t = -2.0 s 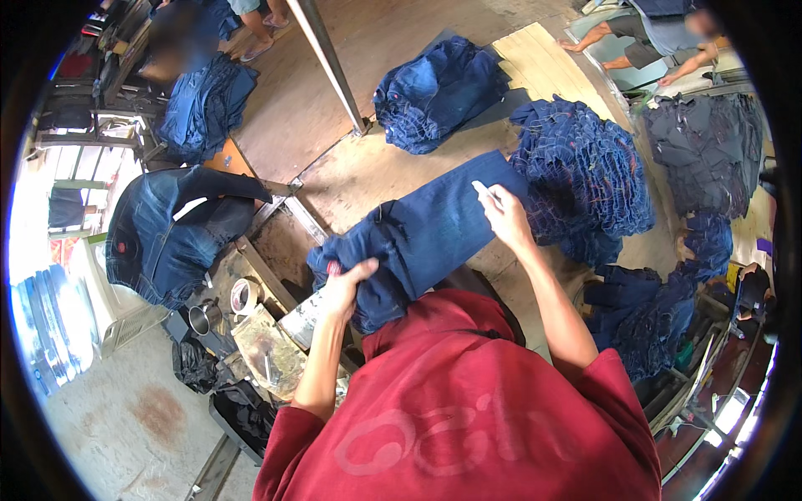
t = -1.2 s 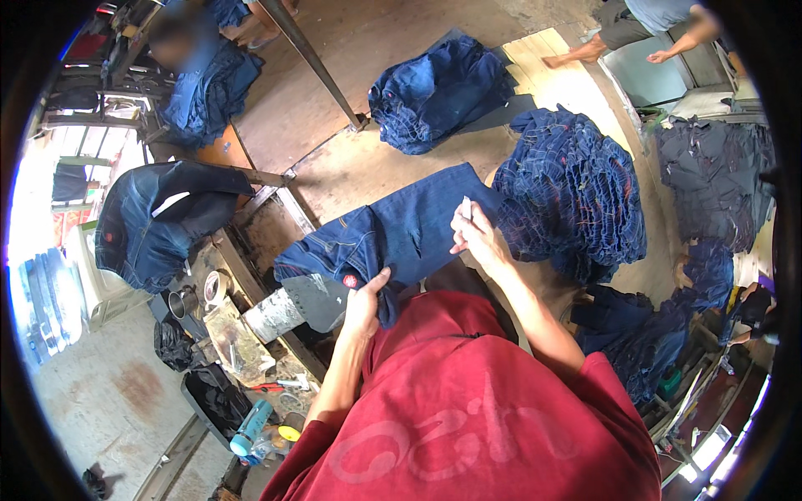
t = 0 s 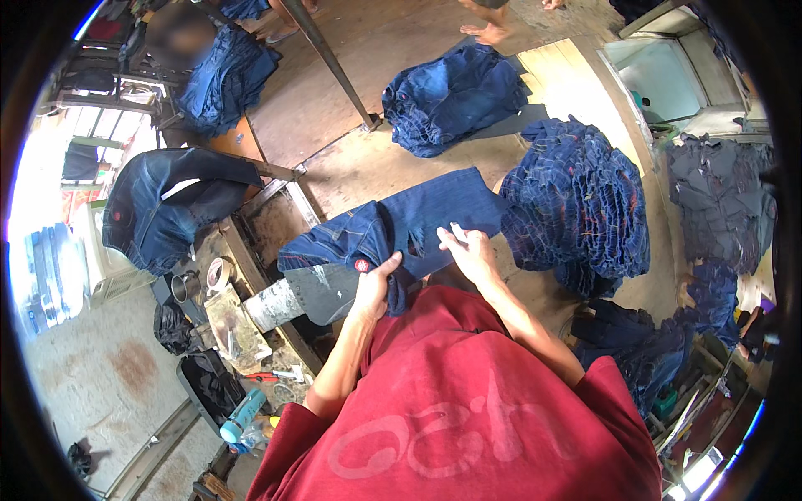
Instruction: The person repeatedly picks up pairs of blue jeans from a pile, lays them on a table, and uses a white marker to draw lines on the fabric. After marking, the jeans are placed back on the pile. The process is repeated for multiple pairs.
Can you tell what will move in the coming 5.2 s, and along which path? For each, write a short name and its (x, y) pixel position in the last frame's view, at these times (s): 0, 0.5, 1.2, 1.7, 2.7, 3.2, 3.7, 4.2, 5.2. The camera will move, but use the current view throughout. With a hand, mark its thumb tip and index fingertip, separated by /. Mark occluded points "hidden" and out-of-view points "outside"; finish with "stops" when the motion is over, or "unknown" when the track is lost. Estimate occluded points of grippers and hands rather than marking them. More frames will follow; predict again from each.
white marker: (457, 232) (451, 243) (446, 251) (445, 250) (449, 252) (449, 244) (419, 258) (537, 213) (435, 267)
blue jeans: (395, 232) (401, 234) (402, 229) (400, 229) (401, 225) (399, 228) (399, 232) (400, 245) (421, 219)
left hand: (399, 251)/(408, 253) (412, 253)/(417, 255) (407, 252)/(415, 257) (406, 255)/(413, 257) (409, 247)/(418, 251) (405, 272)/(411, 269) (407, 277)/(413, 271) (351, 329)/(356, 325) (364, 214)/(385, 208)
right hand: (437, 229)/(444, 241) (440, 241)/(442, 249) (436, 247)/(441, 252) (433, 250)/(439, 255) (437, 252)/(442, 254) (448, 252)/(452, 251) (425, 271)/(432, 267) (519, 202)/(528, 222) (418, 281)/(431, 258)

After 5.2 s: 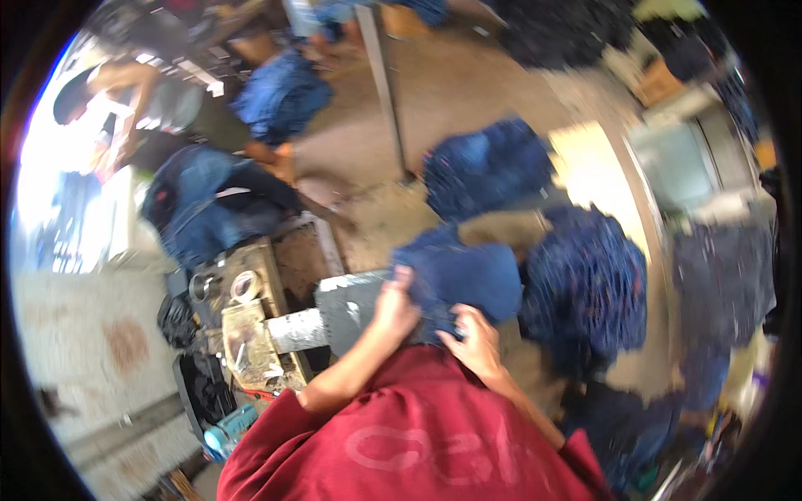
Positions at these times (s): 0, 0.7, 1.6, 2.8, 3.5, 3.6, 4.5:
white marker: (459, 324) (500, 312) (387, 319) (415, 303) (422, 317) (415, 300) (417, 302)
blue jeans: (454, 281) (428, 293) (408, 294) (416, 295) stops
left hand: (403, 266)/(421, 265) (312, 321)/(283, 304) (380, 305)/(363, 288) (444, 244)/(419, 254) (438, 236)/(425, 246) stops
right hand: (441, 335)/(457, 316) (497, 317)/(498, 316) (390, 327)/(388, 317) (419, 307)/(417, 298) (422, 320)/(419, 310) (418, 305)/(415, 298) (419, 309)/(417, 304)

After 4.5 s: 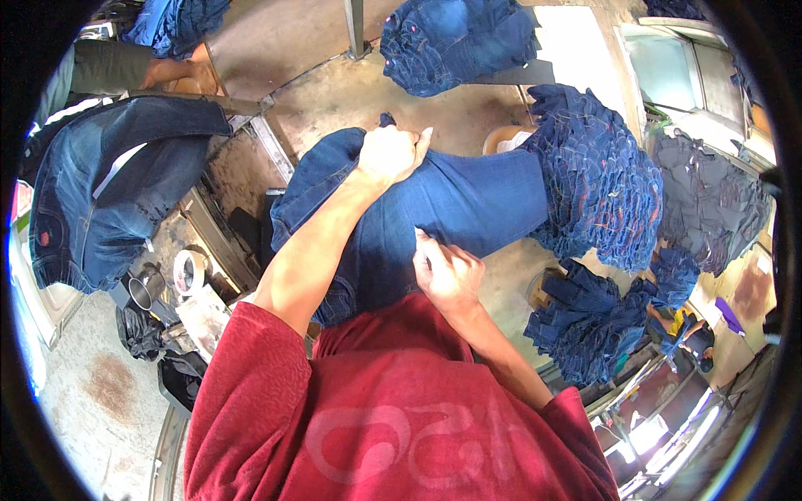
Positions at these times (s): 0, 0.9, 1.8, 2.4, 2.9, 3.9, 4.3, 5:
white marker: (420, 238) (426, 243) (432, 244) (477, 242) (454, 219) (481, 237) (479, 237) (467, 253)
blue jeans: (414, 210) (414, 213) (417, 211) (408, 222) (411, 228) (418, 231) (432, 227) (429, 241)
left hand: (431, 135)/(410, 147) (430, 135)/(409, 148) (430, 134)/(409, 149) (424, 146)/(400, 136) (374, 254)/(368, 249) (351, 289)/(345, 267) (407, 267)/(392, 244) (411, 283)/(417, 277)
right hand: (423, 246)/(421, 242) (430, 253)/(430, 250) (435, 251)/(433, 247) (472, 252)/(478, 236) (448, 215)/(459, 214) (473, 232)/(463, 233) (465, 231)/(464, 250) (454, 250)/(457, 258)

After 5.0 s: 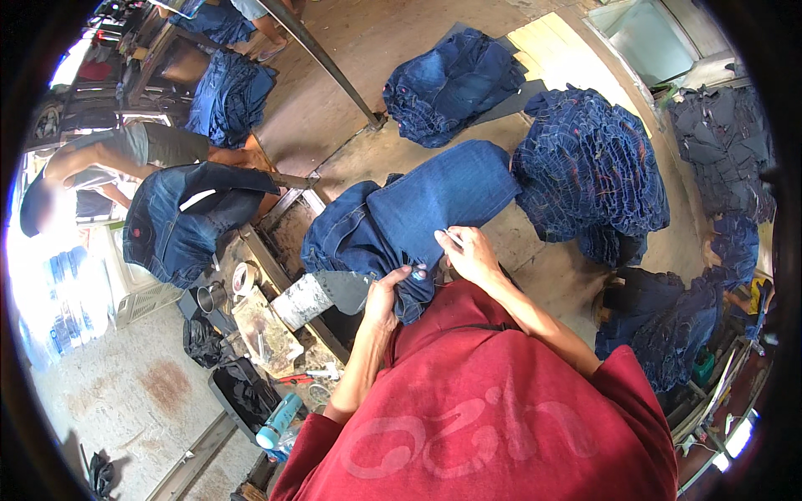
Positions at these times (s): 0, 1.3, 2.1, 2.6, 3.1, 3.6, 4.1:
white marker: (452, 237) (444, 238) (551, 152) (642, 114) (644, 160) (714, 111) (521, 170)
blue jeans: (407, 225) (407, 223) (416, 224) (495, 117) (480, 33) (447, 72) (447, 72)
blue jeans: hidden hidden (600, 154) (600, 154) (617, 162) (665, 120) (496, 103)
left hand: (406, 268)/(412, 265) (405, 293)/(407, 270) (306, 250)/(319, 245) (509, 93)/(493, 76) (433, 16)/(429, 3) (502, 74)/(501, 79) (453, 98)/(466, 97)
right hand: (435, 233)/(449, 246) (446, 242)/(452, 235) (524, 152)/(540, 159) (627, 109)/(633, 115) (626, 175)/(647, 157) (694, 96)/(705, 100) (508, 186)/(524, 161)

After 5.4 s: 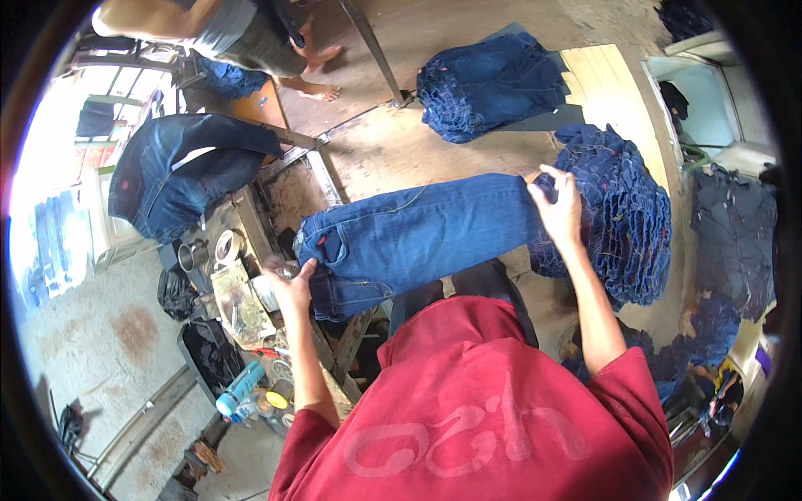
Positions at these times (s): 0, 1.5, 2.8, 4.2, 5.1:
white marker: (551, 178) (561, 230) (399, 240) (470, 221) (466, 219)
blue jeans: (414, 238) (427, 236) (465, 210) (421, 254) (431, 253)
left hand: (308, 261)/(292, 255) (382, 244)/(384, 215) (539, 261)/(545, 229) (504, 183)/(461, 177) (497, 165)/(469, 176)
right hand: (533, 186)/(547, 178) (549, 205)/(551, 211) (406, 234)/(409, 230) (469, 223)/(470, 211) (468, 227)/(466, 216)

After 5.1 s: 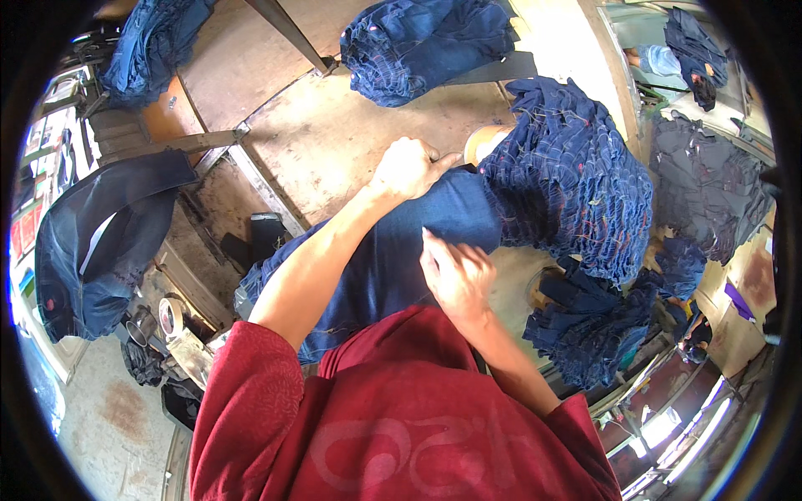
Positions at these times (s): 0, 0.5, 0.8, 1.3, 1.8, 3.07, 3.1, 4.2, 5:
white marker: (427, 239) (425, 223) (436, 252) (429, 223) (430, 221) (441, 230) (439, 227) (436, 232) (536, 217)
left hand: (457, 160)/(422, 175) (456, 158)/(423, 176) (453, 157)/(424, 175) (451, 157)/(432, 171) (451, 156)/(432, 170) (451, 155)/(431, 170) (452, 155)/(430, 171) (454, 158)/(436, 171) (342, 243)/(334, 221)
right hand: (430, 248)/(426, 237) (428, 221)/(427, 219) (434, 253)/(433, 243) (431, 228)/(432, 235) (436, 226)/(436, 233) (439, 229)/(439, 229) (439, 228)/(439, 229) (436, 237)/(438, 232) (529, 207)/(538, 211)

